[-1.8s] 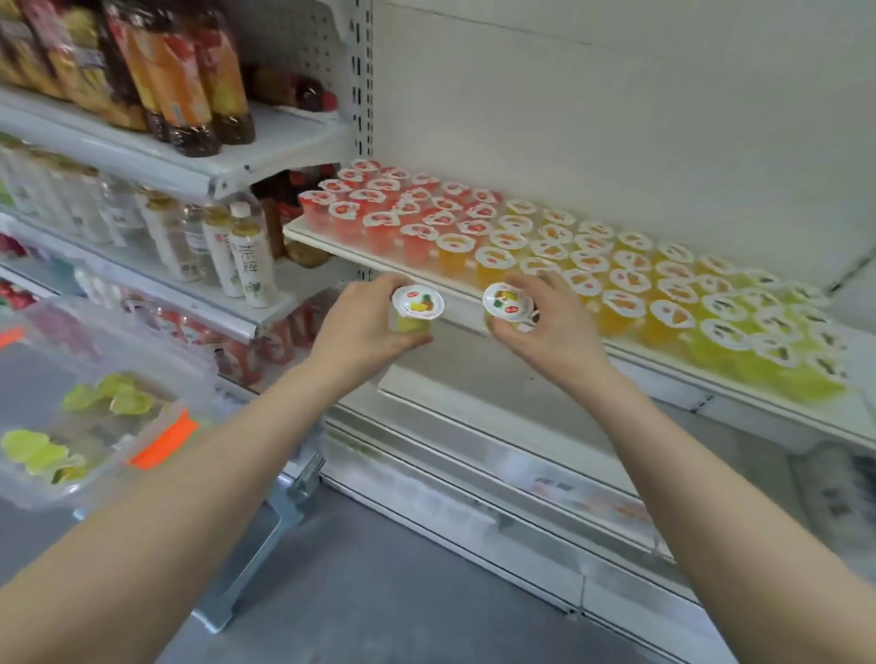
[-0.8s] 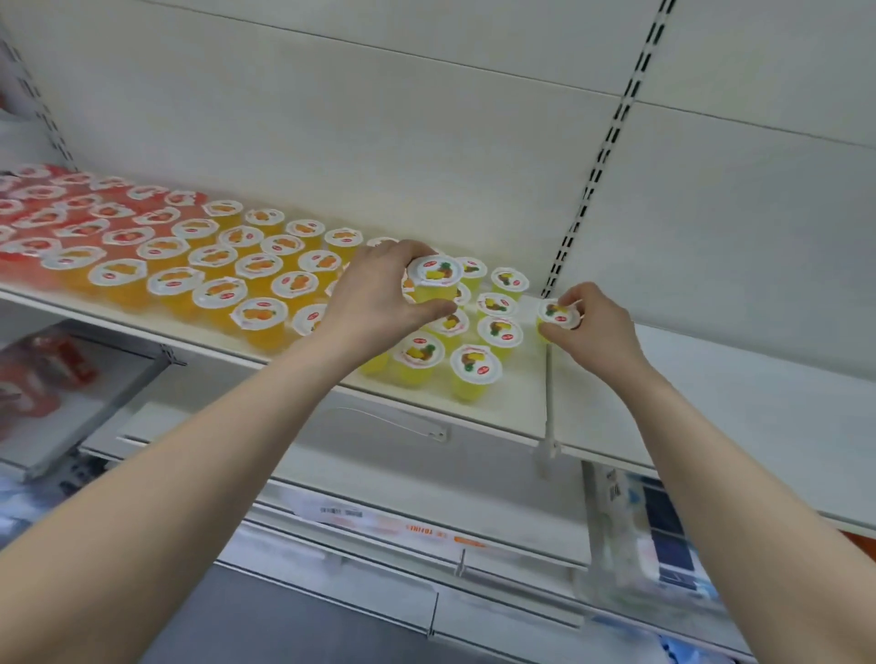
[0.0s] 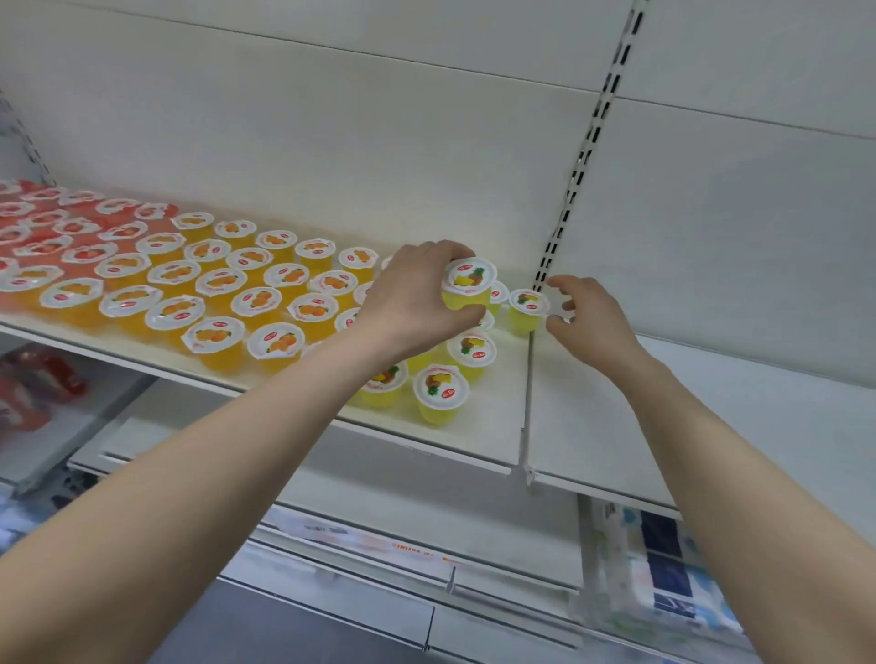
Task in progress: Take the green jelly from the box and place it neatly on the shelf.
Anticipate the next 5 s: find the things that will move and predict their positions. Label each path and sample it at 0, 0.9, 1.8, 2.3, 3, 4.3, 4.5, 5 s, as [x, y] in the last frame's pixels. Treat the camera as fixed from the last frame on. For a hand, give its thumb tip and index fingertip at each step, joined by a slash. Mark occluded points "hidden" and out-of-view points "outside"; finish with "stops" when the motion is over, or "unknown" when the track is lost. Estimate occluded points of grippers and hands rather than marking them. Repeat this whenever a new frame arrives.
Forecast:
green jelly cup: [468, 282] [526, 340] stops
left hand: [482, 307]/[471, 259] [538, 364]/[517, 313] [56, 358]/[55, 305] outside outside outside outside outside
right hand: [551, 318]/[549, 283] [579, 311]/[580, 283] [139, 333]/[168, 290] outside outside outside outside outside

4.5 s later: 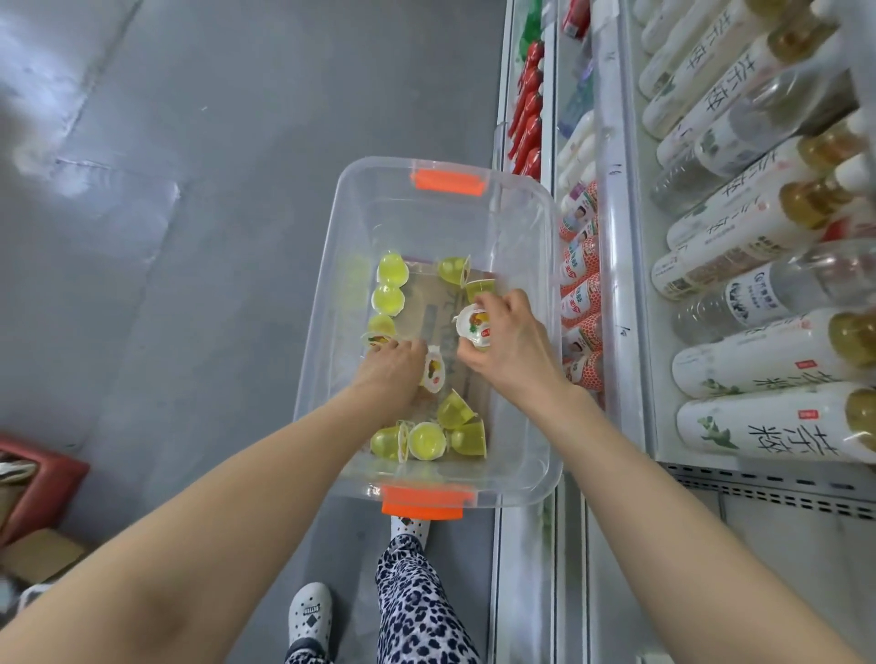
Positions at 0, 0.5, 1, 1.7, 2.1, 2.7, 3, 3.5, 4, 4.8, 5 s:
green jelly cup: [474, 326] [501, 367] outside hidden hidden hidden hidden hidden hidden hidden hidden
green jelly cup: [430, 370] [401, 379] outside hidden hidden hidden hidden hidden hidden hidden hidden
left hand: [430, 395]/[418, 356] [420, 410]/[400, 352] outside/[428, 646] unknown
right hand: [460, 336]/[476, 299] [469, 391]/[507, 336] outside unknown

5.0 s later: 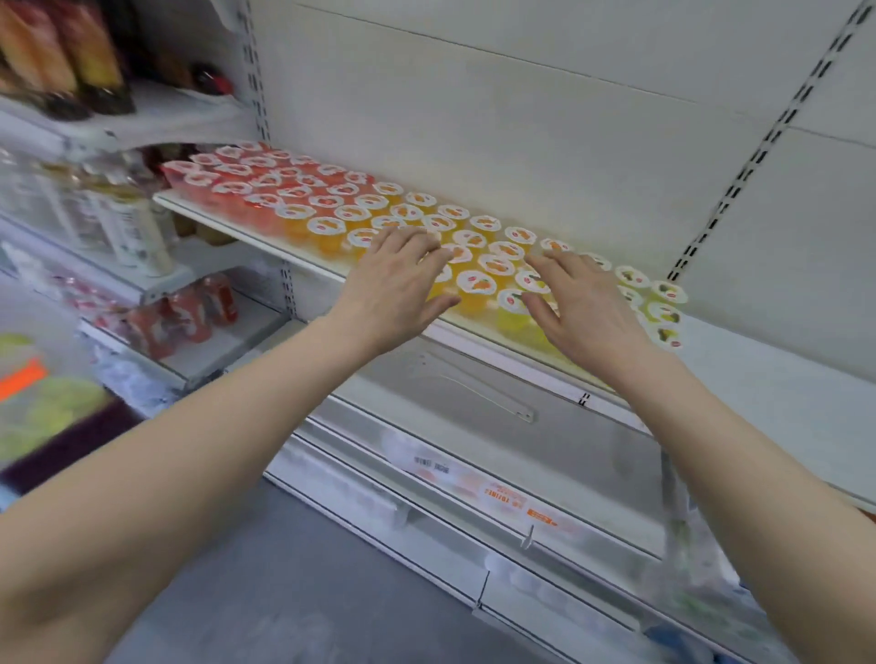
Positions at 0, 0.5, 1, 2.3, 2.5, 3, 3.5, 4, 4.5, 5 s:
green jelly cup: hidden hidden hidden outside outside outside outside [143, 276] [427, 267] [724, 298]
green jelly cup: hidden hidden hidden hidden outside outside outside [34, 315] [317, 283] [573, 264]
left hand: [456, 297]/[440, 258] [116, 309]/[107, 276] outside outside outside outside outside [60, 326]/[30, 290] [336, 303]/[323, 260] [597, 282]/[572, 247]
right hand: [528, 293]/[534, 264] [202, 315]/[211, 283] outside outside outside outside outside [132, 294]/[159, 255] [405, 281]/[436, 250] [698, 306]/[721, 287]

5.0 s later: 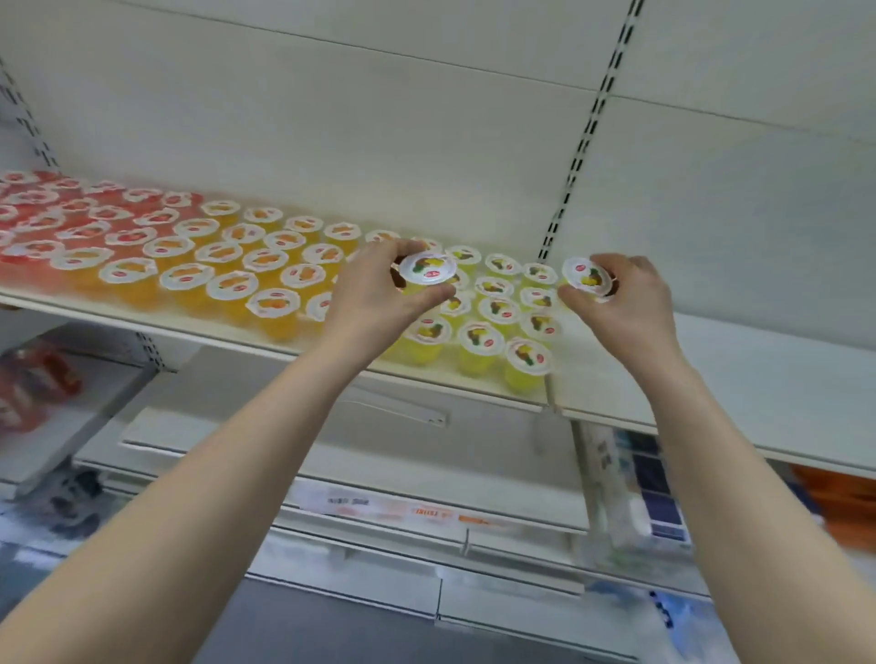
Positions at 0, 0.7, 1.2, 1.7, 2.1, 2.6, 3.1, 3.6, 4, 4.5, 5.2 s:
green jelly cup: [427, 272] [510, 250] [589, 268] [595, 309] [597, 311] [588, 313] stops
left hand: [456, 287]/[426, 251] [529, 262]/[506, 226] [591, 284]/[589, 245] [595, 316]/[592, 292] [604, 322]/[591, 294] [538, 267]/[528, 244] [243, 285]/[230, 254] outside outside outside outside
right hand: [565, 291]/[583, 265] [572, 297]/[583, 283] [609, 290]/[614, 253] [635, 285]/[625, 250] [627, 272]/[618, 237] [573, 261]/[570, 227] [318, 272]/[318, 232] outside outside outside outside

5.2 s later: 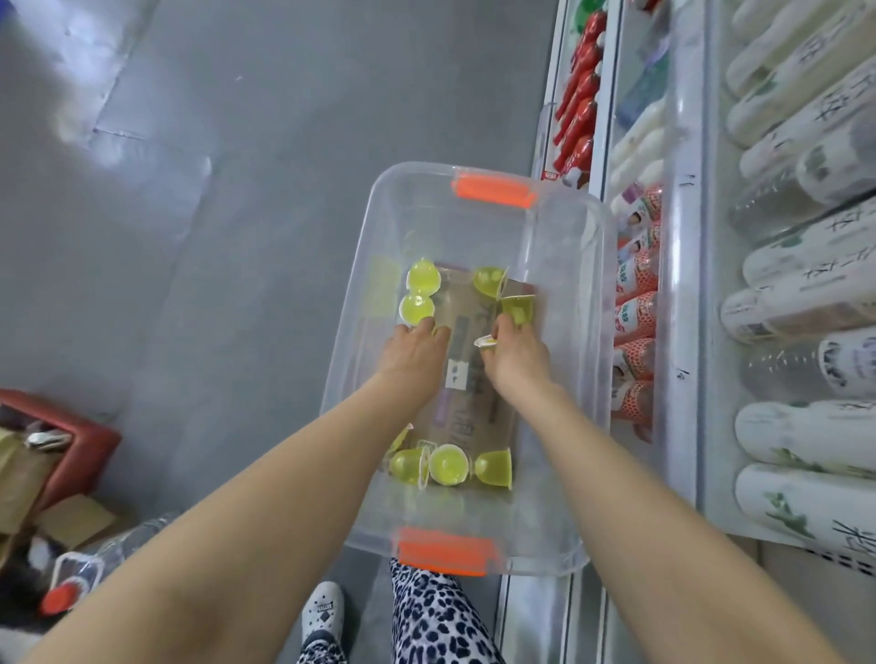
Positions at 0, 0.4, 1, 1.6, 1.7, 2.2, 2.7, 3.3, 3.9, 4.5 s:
green jelly cup: [489, 341] [498, 323] [541, 357] outside outside hidden hidden hidden hidden hidden
green jelly cup: hidden [440, 368] [456, 399] outside outside hidden hidden hidden hidden hidden
left hand: [427, 359]/[439, 336] [420, 369]/[436, 352] [467, 420]/[456, 365] outside outside unknown
right hand: [489, 344]/[498, 331] [490, 324]/[513, 309] [517, 372]/[556, 322] outside outside unknown

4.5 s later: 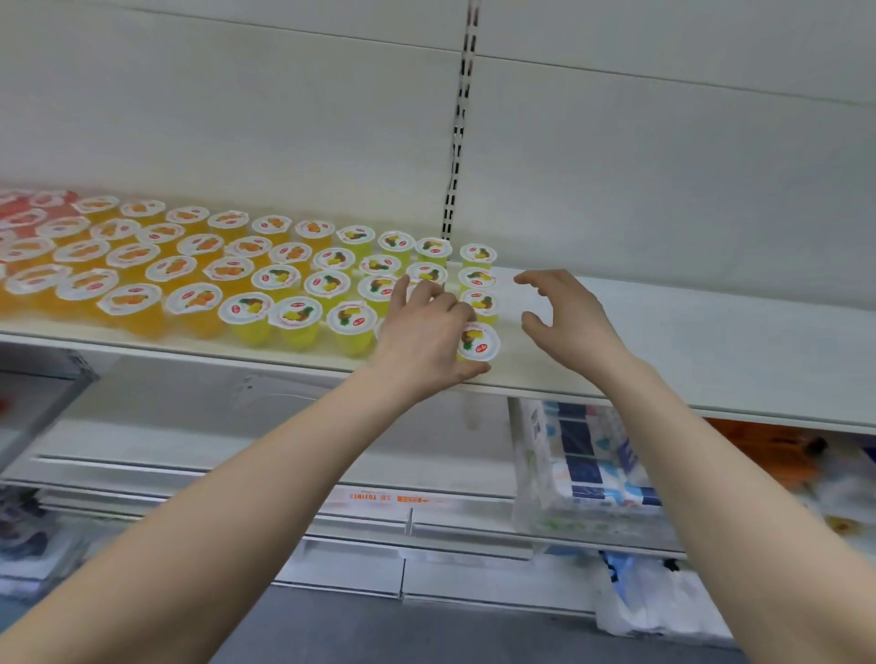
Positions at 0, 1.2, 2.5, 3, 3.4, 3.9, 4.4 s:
green jelly cup: [476, 344] [425, 355] hidden hidden hidden hidden hidden
left hand: [489, 364]/[469, 317] [72, 345]/[54, 297] outside outside outside outside outside
right hand: [528, 313]/[518, 279] [174, 328]/[194, 281] outside outside outside outside outside

